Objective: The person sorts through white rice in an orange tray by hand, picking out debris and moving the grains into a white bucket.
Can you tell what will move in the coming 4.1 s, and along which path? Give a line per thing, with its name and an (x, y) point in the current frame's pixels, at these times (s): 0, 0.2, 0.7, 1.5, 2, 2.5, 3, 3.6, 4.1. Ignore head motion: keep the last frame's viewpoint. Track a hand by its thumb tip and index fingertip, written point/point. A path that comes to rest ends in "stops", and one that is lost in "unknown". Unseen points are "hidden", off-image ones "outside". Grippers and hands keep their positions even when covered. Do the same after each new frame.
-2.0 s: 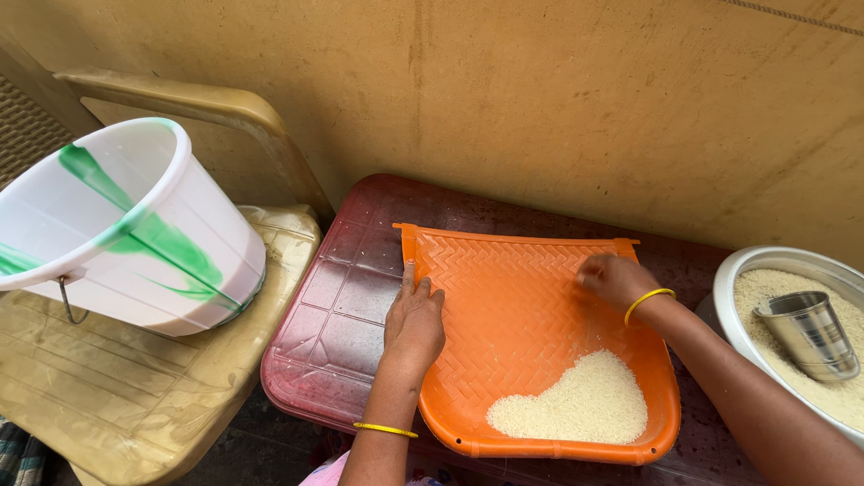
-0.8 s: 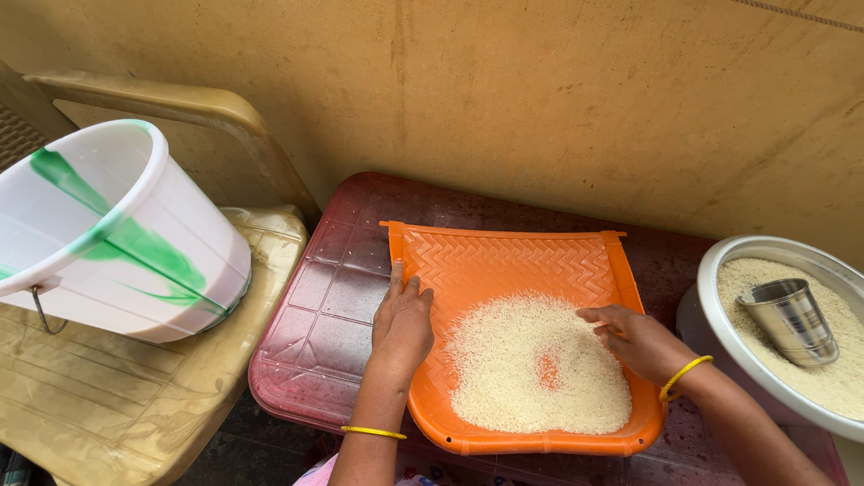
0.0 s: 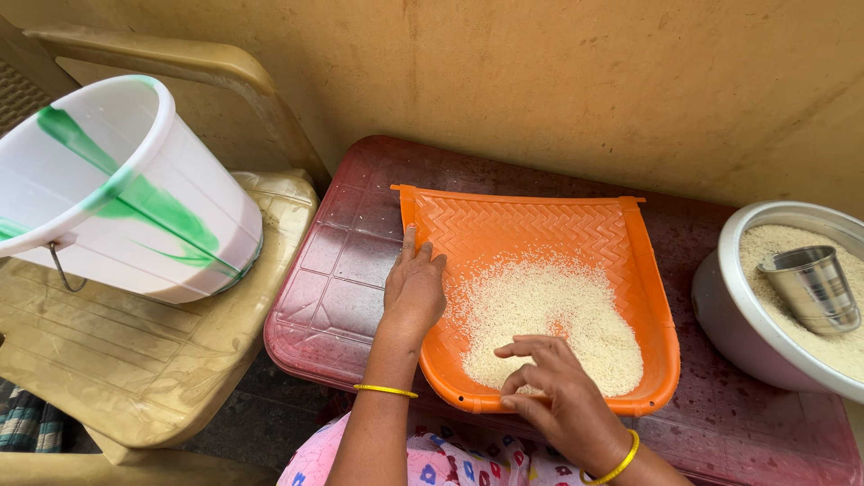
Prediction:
batch of white rice grains: (545, 321) (545, 321) (544, 326) (521, 323) (517, 314) (529, 316) (532, 317) (518, 306) (518, 308)
left hand: (427, 285)/(441, 258) (426, 285)/(440, 257) (426, 286)/(441, 256) (423, 283)/(441, 256) (416, 281)/(439, 253) (418, 280)/(441, 254) (435, 296)/(478, 287) (486, 341)/(506, 333) (425, 289)/(461, 265)
right hand: (502, 406)/(511, 397) (614, 355)/(620, 349) (669, 384)/(633, 378) (524, 303)/(538, 263) (559, 394)/(542, 376) (574, 256)/(565, 253) (645, 287)/(621, 277) (555, 332)/(519, 326) (628, 301)/(611, 281)

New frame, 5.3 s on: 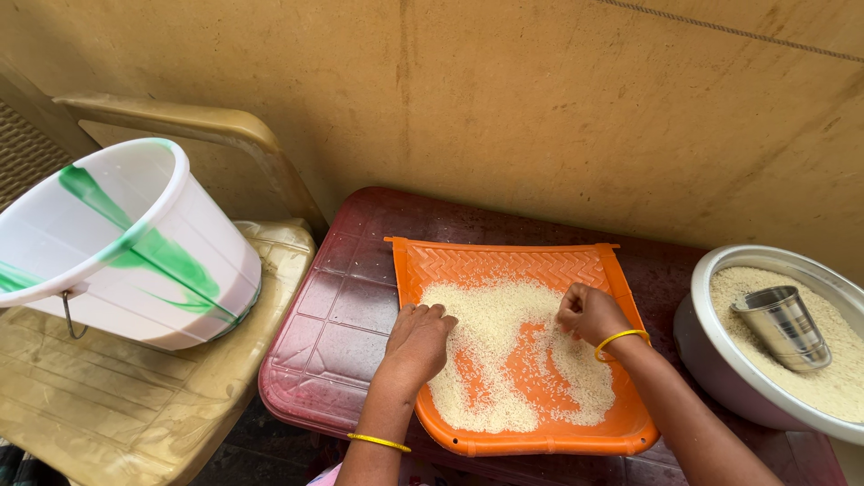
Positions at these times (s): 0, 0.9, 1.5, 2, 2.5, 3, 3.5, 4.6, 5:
left hand: (425, 338)/(454, 324) (427, 335)/(455, 322) (485, 326)/(489, 317) (446, 319)/(455, 313) (444, 323)/(453, 314) (475, 320)/(474, 312) (471, 317)/(468, 319) (416, 313)/(419, 284) (413, 312)/(423, 292)
right hand: (557, 318)/(564, 318) (548, 328)/(552, 331) (505, 314)/(507, 297) (497, 350)/(490, 345) (474, 358)/(469, 354) (485, 314)/(491, 318) (478, 315)/(485, 322) (579, 316)/(577, 300) (454, 354)/(440, 327)

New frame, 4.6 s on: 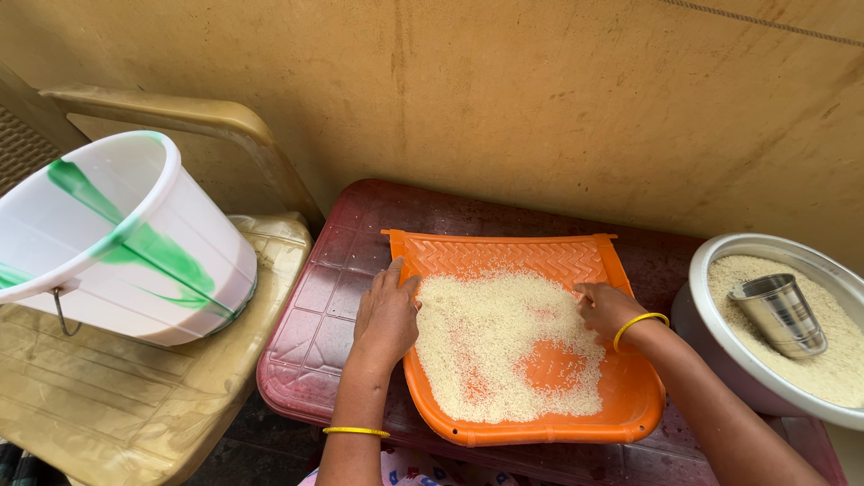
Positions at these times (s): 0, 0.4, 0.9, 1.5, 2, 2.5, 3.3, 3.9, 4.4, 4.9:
left hand: (414, 307)/(416, 278) (411, 306)/(421, 285) (405, 314)/(421, 291) (425, 306)/(436, 281) (500, 423)/(522, 423) (420, 332)/(456, 293) (417, 322)/(445, 301) (416, 320)/(435, 272) (433, 304)/(421, 280) (581, 410)/(580, 382)
right hand: (579, 309)/(576, 292) (452, 348)/(438, 320) (598, 384)/(586, 372) (645, 241)/(634, 242) (622, 399)/(619, 412) (604, 313)/(592, 291) (566, 417)/(557, 407) (651, 268)/(635, 266) (611, 354)/(621, 298) (628, 356)/(609, 309)

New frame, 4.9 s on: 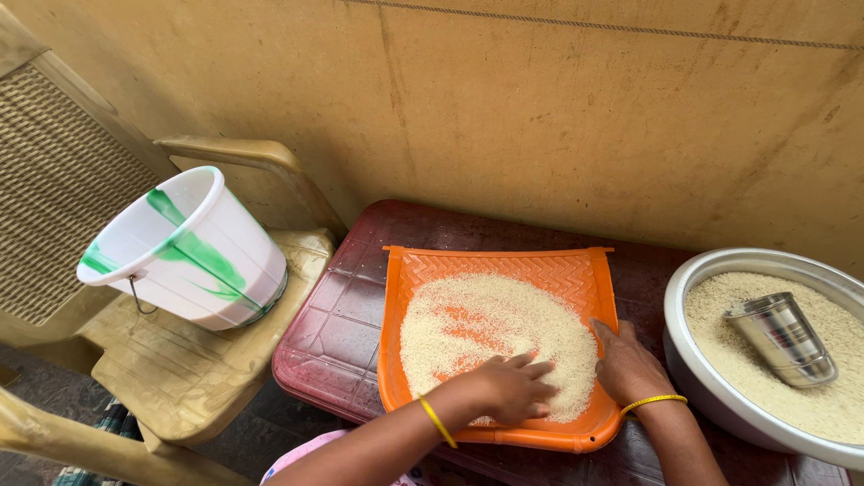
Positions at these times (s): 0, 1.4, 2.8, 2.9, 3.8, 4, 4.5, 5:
left hand: (551, 414)/(562, 390) (422, 356)/(429, 344) (475, 366)/(493, 364) (460, 328)/(476, 312) (436, 355)/(437, 363) (430, 424)/(429, 430) (425, 345)/(421, 354) (449, 315)/(461, 289)
right hand: (609, 366)/(597, 320) (603, 369)/(593, 325) (534, 377)/(501, 352) (569, 358)/(542, 323) (578, 369)/(545, 354) (545, 415)/(521, 420) (523, 413)/(501, 412) (553, 349)/(542, 325)

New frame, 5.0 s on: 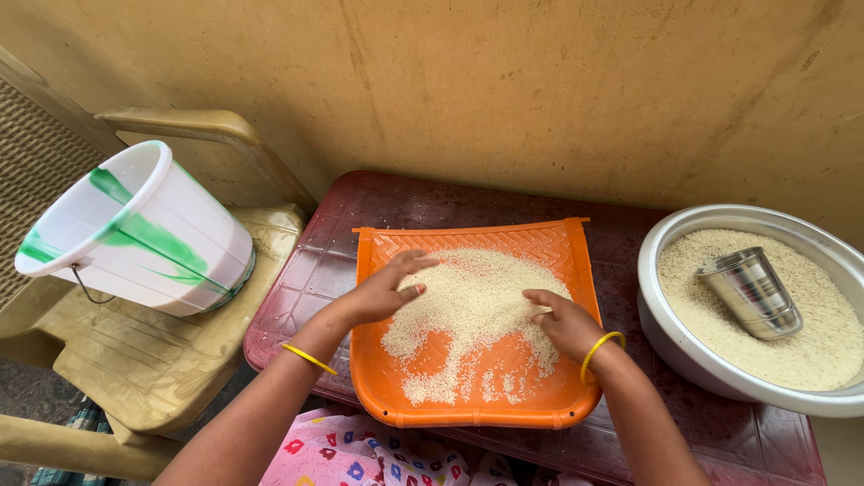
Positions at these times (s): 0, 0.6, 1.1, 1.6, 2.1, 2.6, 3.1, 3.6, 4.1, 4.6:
orange plastic winnowing tray: (475, 321) (484, 327) (443, 298) (497, 298) (524, 303) (512, 294) stops
white bucket with green streaks: (143, 232) (143, 232) (143, 232) (143, 232) (143, 232) (143, 232) (143, 232) (130, 238) (82, 227) (185, 256)
batch of white rice grains: (473, 313) (483, 315) (445, 275) (488, 366) (521, 360) (457, 374) stops
left hand: (425, 289)/(437, 263) (373, 316)/(367, 299) (340, 328)/(336, 304) (389, 291)/(371, 250) (425, 286)/(422, 258) (347, 258)/(332, 255) (212, 291)/(226, 306) (186, 287)/(228, 307) (186, 287)/(224, 253) (272, 291)/(320, 253)
right hand: (532, 319)/(521, 295) (581, 319)/(617, 287) (567, 315)/(570, 271) (612, 314)/(591, 306) (642, 316)/(630, 317) (599, 327)/(654, 283) (153, 244)/(92, 199) (137, 261)/(137, 249) (136, 299)/(132, 277) (262, 271)/(258, 259)

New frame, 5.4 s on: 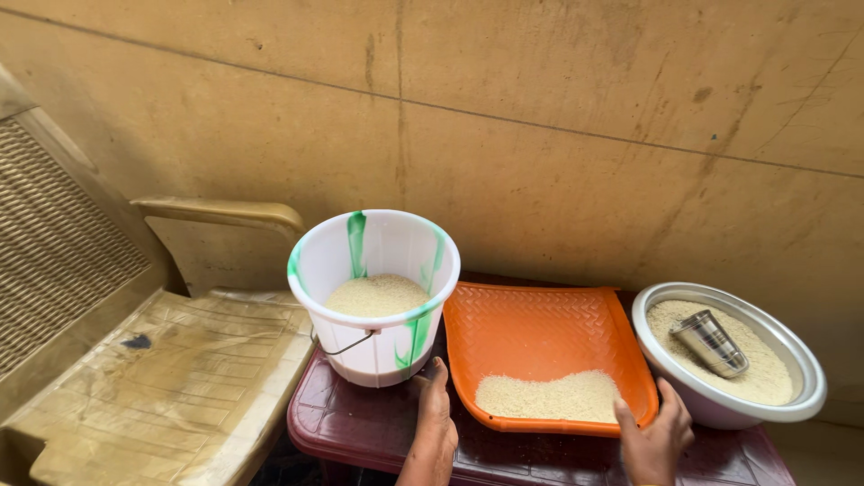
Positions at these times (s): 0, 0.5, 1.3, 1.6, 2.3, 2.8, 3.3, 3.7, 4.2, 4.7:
orange plastic winnowing tray: (545, 356) (539, 344) (603, 321) (537, 259) (343, 170) (368, 144) (404, 160) (413, 139) (504, 245) (546, 339)
batch of white rice grains: (548, 398) (557, 378) (636, 383) (598, 325) (398, 211) (469, 229) (516, 277) stops
left hand: (442, 356)/(414, 382) (465, 380)/(458, 365) (506, 345)/(470, 314) (481, 337)/(483, 323) (276, 222)/(278, 214) (303, 222)/(288, 207) (311, 232)/(288, 213) (314, 215)/(291, 198) (514, 302)/(427, 238) (534, 351)/(470, 311)
right hand: (618, 403)/(665, 383) (615, 389)/(632, 368) (693, 402)/(699, 372) (626, 360)/(623, 326) (445, 210)/(426, 208) (453, 214)/(440, 222) (456, 210)/(436, 215) (459, 209)/(436, 206) (586, 316)/(567, 301) (618, 389)/(603, 382)

